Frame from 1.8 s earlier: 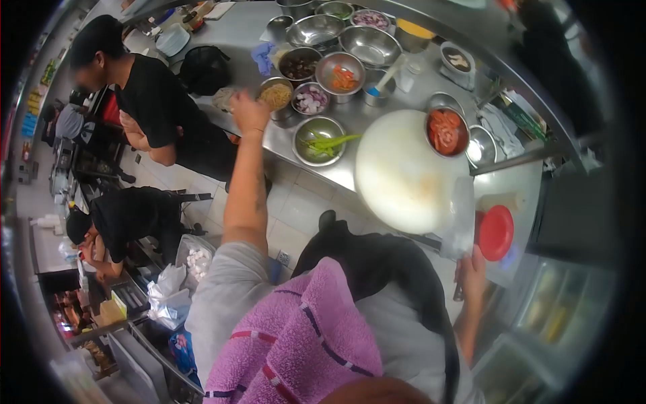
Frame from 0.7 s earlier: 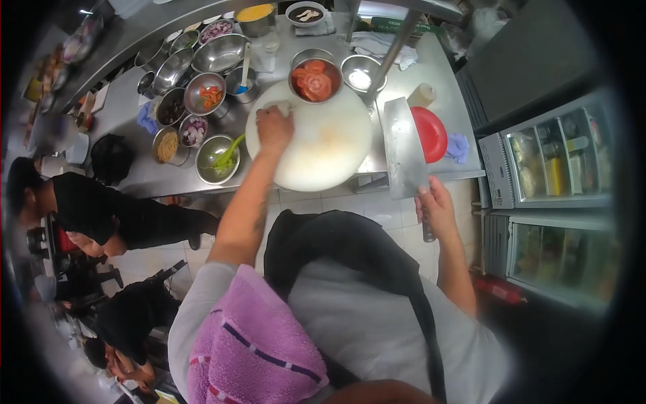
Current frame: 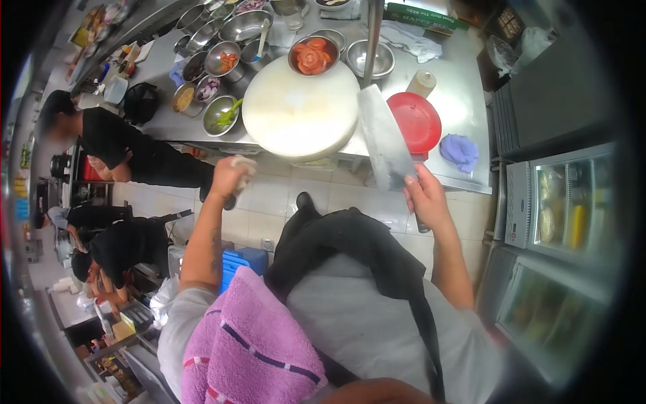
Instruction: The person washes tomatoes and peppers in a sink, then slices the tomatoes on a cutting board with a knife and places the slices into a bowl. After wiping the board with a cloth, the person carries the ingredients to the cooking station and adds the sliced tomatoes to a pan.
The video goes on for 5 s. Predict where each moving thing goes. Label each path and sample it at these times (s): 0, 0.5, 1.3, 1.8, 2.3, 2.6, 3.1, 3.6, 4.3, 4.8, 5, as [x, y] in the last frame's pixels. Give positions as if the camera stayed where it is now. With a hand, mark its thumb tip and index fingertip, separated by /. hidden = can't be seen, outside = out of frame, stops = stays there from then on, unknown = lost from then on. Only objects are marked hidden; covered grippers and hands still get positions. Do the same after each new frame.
steel cleaver: [386, 140] [294, 127] [408, 129] [330, 103] [295, 95] [317, 94] [317, 94] [317, 94] hidden hidden hidden
beige wiping cloth: [242, 170] [269, 124] [251, 112] [275, 153] [252, 159] [286, 120] [283, 120] [283, 120] hidden hidden hidden
steel bowl of sliced tomatoes: [313, 57] [313, 57] [313, 57] [313, 57] [313, 57] [313, 57] [312, 55] [202, 68] [159, 66] [136, 64] [136, 64]
steel bowl of green peppers: [221, 115] [221, 115] [221, 115] [221, 115] [221, 115] [221, 115] [221, 115] [182, 151] [159, 157] [153, 129] [153, 113]
left hand: [245, 169]/[250, 162] [227, 126]/[255, 104] [273, 103]/[267, 99] [276, 165]/[277, 162] [233, 146]/[242, 147] [265, 105]/[256, 96] [214, 131]/[218, 135] [178, 168]/[181, 172] [157, 176]/[158, 179] [151, 146]/[152, 148] [145, 129]/[146, 132]
right hand: [407, 178]/[402, 172] [335, 171]/[314, 148] [422, 179]/[414, 174] [355, 145]/[346, 129] [314, 112]/[311, 99] [337, 84]/[340, 76] [331, 61]/[335, 60] [224, 60]/[224, 59] [165, 67]/[170, 64] [143, 92]/[147, 93] [155, 100]/[158, 102]

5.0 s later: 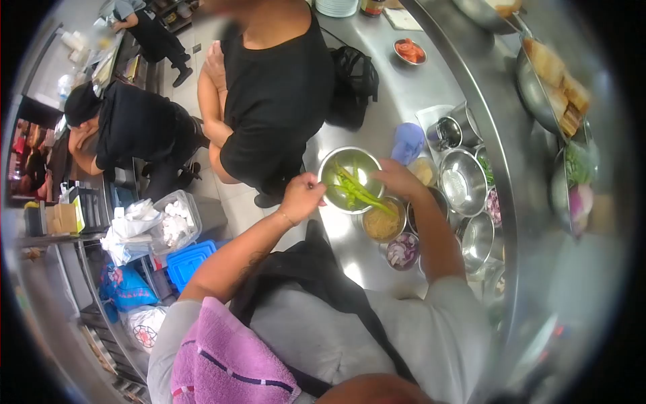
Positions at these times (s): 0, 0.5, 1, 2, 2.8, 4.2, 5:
steel bowl of green peppers: [351, 180] [401, 92] hidden hidden hidden hidden hidden
left hand: [323, 186]/[320, 191] [226, 237]/[230, 230] [201, 287]/[202, 287] [155, 215]/[161, 221] [130, 13]/[130, 18] outside [144, 47]/[145, 49]
right hand: [373, 174]/[369, 172] [406, 99]/[404, 99] [437, 104]/[442, 103] [160, 126]/[159, 120] [238, 53]/[242, 53] unknown

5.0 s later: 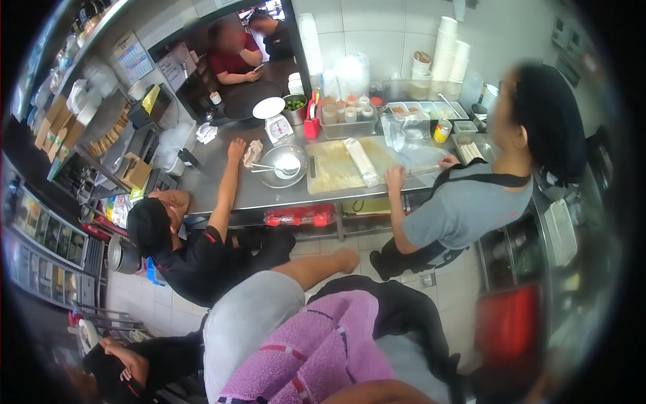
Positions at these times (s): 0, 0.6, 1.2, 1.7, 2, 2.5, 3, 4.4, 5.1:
left hand: [347, 267]/[347, 266] [323, 267]/[315, 266] [309, 261]/[308, 261] [309, 262]/[308, 261] [294, 277]/[293, 276] [323, 300]/[324, 300] outside [295, 309]/[295, 307] [296, 302]/[291, 298]
right hand: [415, 323]/[421, 316] [400, 313]/[407, 306] [387, 315]/[394, 309] [382, 329]/[391, 322] [412, 370]/[422, 367] unknown

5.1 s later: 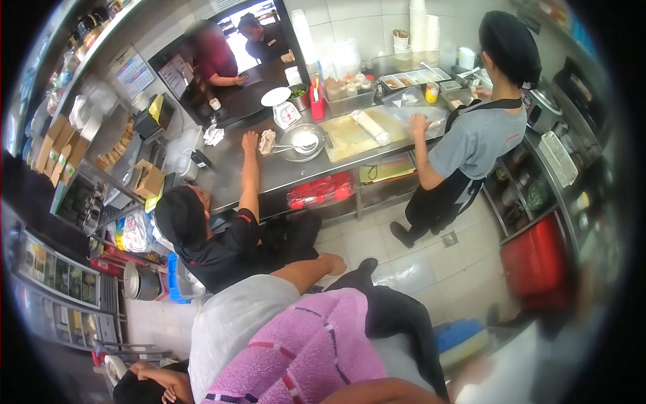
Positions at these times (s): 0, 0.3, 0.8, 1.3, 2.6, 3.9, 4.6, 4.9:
left hand: [343, 267]/[335, 267] [330, 268]/[331, 267] [327, 270]/[328, 269] [328, 270]/[329, 269] [323, 274]/[325, 272] [346, 263]/[346, 259] [409, 237]/[410, 237] [445, 235]/[442, 233]

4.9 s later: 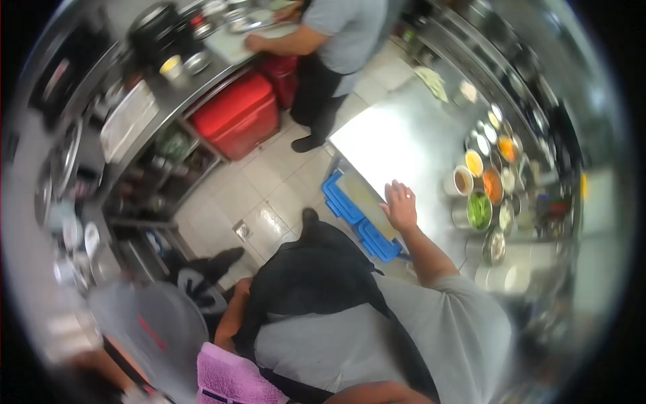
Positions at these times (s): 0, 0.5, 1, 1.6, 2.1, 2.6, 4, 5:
pale green cloth: [432, 83] [432, 83] [432, 83] [439, 136] [415, 138] [415, 129] stops
left hand: [256, 285]/[254, 285] [252, 177]/[253, 175] [381, 84]/[390, 78] [434, 134]/[438, 137] [416, 133]/[424, 139] [457, 71]/[461, 72] [417, 33]/[416, 34] [504, 93]/[504, 96]
right hand: [382, 205]/[389, 185] [384, 200]/[391, 185] [400, 194]/[402, 183] [343, 234]/[352, 237] [366, 183]/[374, 188] [418, 126]/[418, 136] [443, 45]/[443, 48] [523, 108]/[527, 113]

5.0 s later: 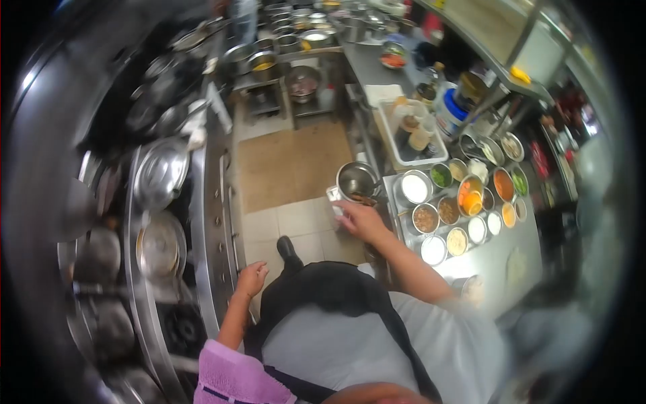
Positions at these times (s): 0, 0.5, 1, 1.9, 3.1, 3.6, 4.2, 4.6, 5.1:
steel bowl of sliced tomatoes: [393, 62] [393, 62] [393, 62] [393, 62] [291, 119] [228, 131] [185, 84] [172, 82] [180, 67]
steel bowl of green peppers: [395, 49] [395, 49] [395, 49] [395, 49] [385, 78] [384, 94] [269, 127] [225, 131] [168, 115]
left hand: [266, 269]/[265, 264] [253, 172]/[253, 170] [262, 113]/[264, 112] [344, 48]/[347, 51] [381, 79]/[379, 81] [387, 85]/[387, 89] [291, 128]/[291, 131] [243, 133]/[243, 135] [174, 130]/[177, 133]
right hand: [340, 220]/[336, 204] [350, 272]/[354, 267] [341, 149]/[343, 151] [385, 65]/[389, 73] [279, 127]/[277, 127] [227, 132]/[228, 132] [192, 81]/[194, 79] [179, 76]/[180, 75] [188, 59]/[188, 59]

